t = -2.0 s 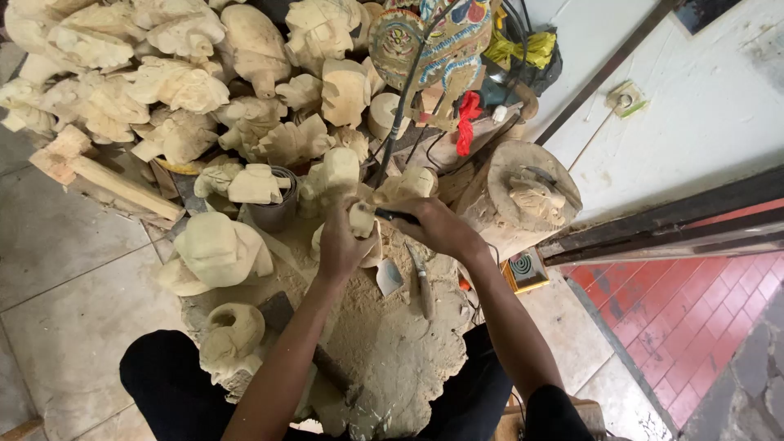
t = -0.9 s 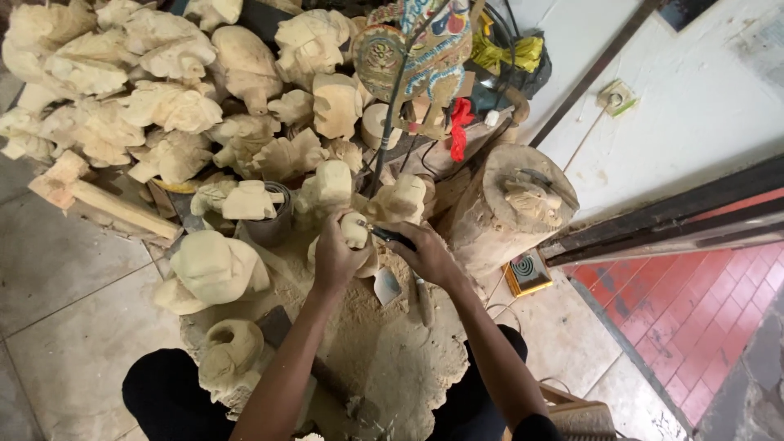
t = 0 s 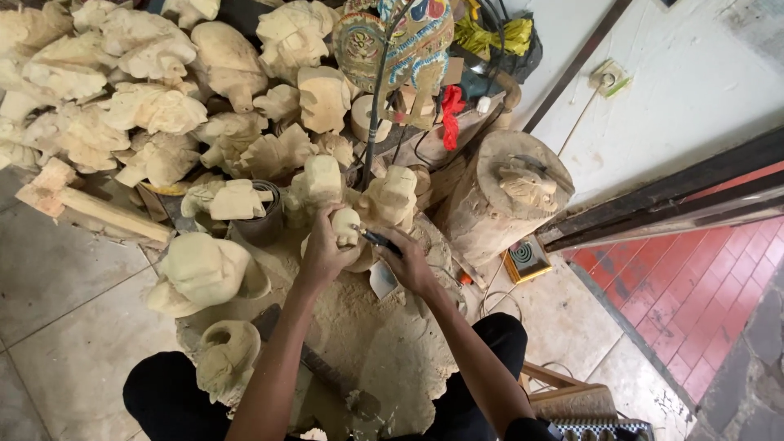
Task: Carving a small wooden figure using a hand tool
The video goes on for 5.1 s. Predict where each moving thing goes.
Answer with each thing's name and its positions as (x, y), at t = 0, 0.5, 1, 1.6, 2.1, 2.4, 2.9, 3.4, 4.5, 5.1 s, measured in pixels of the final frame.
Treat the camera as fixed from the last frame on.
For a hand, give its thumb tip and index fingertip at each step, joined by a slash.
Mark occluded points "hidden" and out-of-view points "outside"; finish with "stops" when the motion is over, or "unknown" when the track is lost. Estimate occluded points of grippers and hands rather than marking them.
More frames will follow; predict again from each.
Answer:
black rotary carving tool: (383, 243) (388, 237) (379, 224) (374, 219) (381, 228) (384, 238) (380, 248) (386, 247) (378, 248) (378, 247)
right hand: (374, 250)/(372, 233) (378, 243)/(373, 228) (372, 228)/(366, 219) (369, 227)/(364, 218) (371, 232)/(364, 223) (374, 244)/(369, 231) (376, 255)/(372, 242) (380, 251)/(376, 234) (372, 255)/(369, 243) (374, 254)/(368, 242)

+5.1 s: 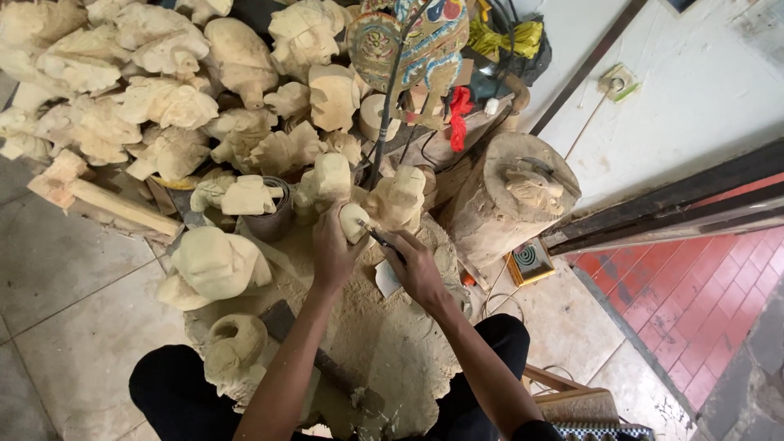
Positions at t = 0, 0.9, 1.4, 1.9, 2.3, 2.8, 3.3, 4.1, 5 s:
black rotary carving tool: (386, 244) (384, 237) (385, 224) (380, 223) (385, 233) (395, 225) (389, 232) stops
right hand: (382, 251)/(376, 239) (374, 241)/(371, 231) (375, 226)/(372, 221) (370, 230)/(369, 224) (374, 240)/(368, 223) (386, 232)/(386, 215) (378, 239)/(371, 220) stops

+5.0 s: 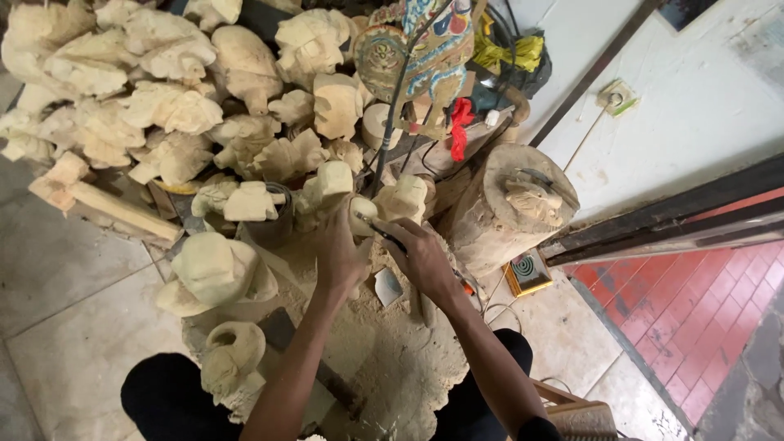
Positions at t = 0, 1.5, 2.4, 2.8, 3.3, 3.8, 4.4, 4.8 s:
black rotary carving tool: (388, 236) (405, 243) (399, 249) (403, 243) (405, 240) (404, 240) (405, 238) (408, 236)
left hand: (371, 235)/(349, 194) (382, 241)/(360, 199) (376, 239)/(353, 201) (371, 241)/(349, 202) (373, 242)/(349, 202) (375, 245)/(353, 205) stops
right hand: (380, 243)/(376, 230) (397, 245)/(392, 231) (388, 251)/(386, 240) (390, 246)/(391, 236) (397, 247)/(395, 233) (393, 248)/(390, 231) (394, 243)/(391, 231) (397, 242)/(397, 228)

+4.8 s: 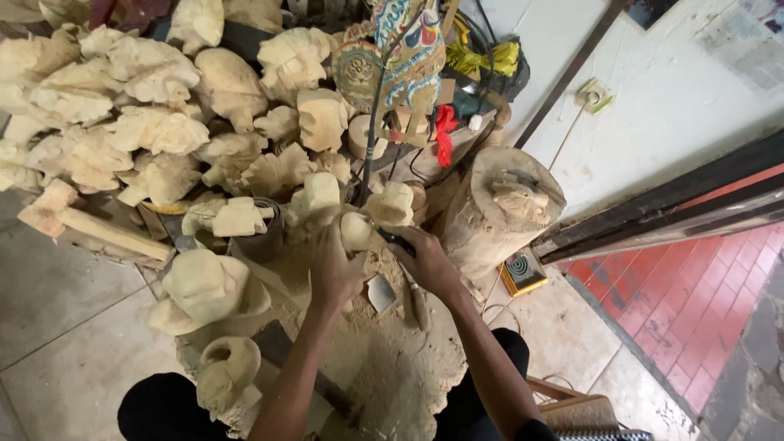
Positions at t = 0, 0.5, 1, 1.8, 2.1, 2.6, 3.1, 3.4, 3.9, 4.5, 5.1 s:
small pale wooden figure: (355, 235) (354, 239) (356, 236) (345, 236) (344, 235) (344, 237) (345, 234) (343, 235) (345, 234) (344, 238) (345, 255)
black rotary carving tool: (394, 240) (392, 238) (386, 247) (383, 253) (383, 248) (387, 245) (386, 256) (389, 258) (387, 261) (390, 251) (388, 251)
left hand: (364, 256)/(341, 218) (362, 255)/(340, 219) (365, 251)/(344, 215) (355, 250)/(335, 210) (353, 252)/(333, 209) (354, 253)/(334, 211) (356, 250)/(335, 210) (356, 247)/(336, 208) (357, 249)/(336, 210) (361, 249)/(334, 204) (356, 237)/(335, 211)
right hand: (384, 247)/(383, 233) (380, 244)/(374, 231) (375, 255)/(372, 242) (371, 257)/(370, 243) (374, 253)/(372, 240) (374, 246)/(374, 235) (376, 258)/(373, 248) stops

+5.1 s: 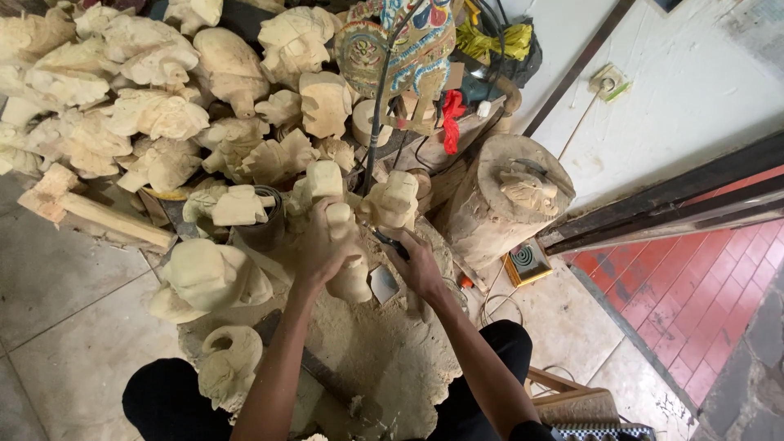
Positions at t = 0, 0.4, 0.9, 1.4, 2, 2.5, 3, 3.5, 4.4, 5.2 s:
left hand: (359, 229)/(338, 201) (342, 215)/(346, 201) (341, 209)/(347, 200) (339, 210)/(347, 200) (335, 211)/(346, 203) (332, 214)/(349, 206) (333, 214)/(349, 206) (334, 212)/(350, 204) stops
right hand: (381, 250)/(380, 237) (379, 248)/(377, 238) (381, 252)/(375, 244) (380, 248)/(375, 240) (378, 246)/(371, 237) (374, 247)/(369, 237) (377, 235)/(373, 223) (376, 227)/(371, 215) (377, 233)/(374, 220) (379, 244)/(378, 236)

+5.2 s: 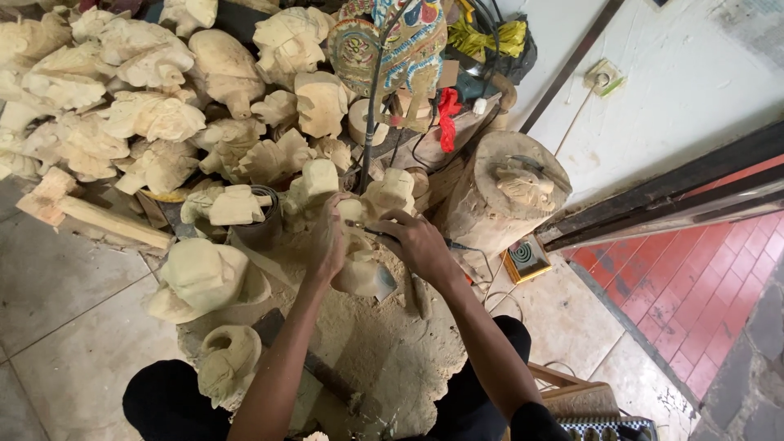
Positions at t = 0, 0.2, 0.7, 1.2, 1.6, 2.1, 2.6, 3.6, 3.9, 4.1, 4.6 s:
small pale wooden figure: (355, 244) (355, 243) (353, 243) (348, 245) (347, 245) (347, 245) (348, 245) (335, 224) (334, 226) (331, 230) (331, 236)
black rotary carving tool: (386, 235) (386, 236) (388, 241) (386, 245) (388, 242) (390, 239) (381, 252) (398, 243) (386, 246) (374, 253) (373, 250)
left hand: (334, 207)/(349, 198) (337, 208)/(352, 197) (332, 210)/(348, 200) (328, 205)/(343, 198) (326, 205)/(342, 198) (329, 207)/(346, 197) (329, 206)/(346, 198) (342, 218)/(329, 200) (337, 212)/(318, 204) (336, 222)/(316, 216) (341, 255)/(334, 211)
right hand: (376, 240)/(374, 232) (379, 241)/(376, 235) (376, 245)/(372, 236) (379, 246)/(373, 236) (377, 241)/(372, 229) (379, 238)/(375, 227) (369, 251)/(363, 242) (385, 243)/(386, 230) (376, 251)/(373, 238) (367, 259)/(364, 244) (367, 251)/(363, 239)

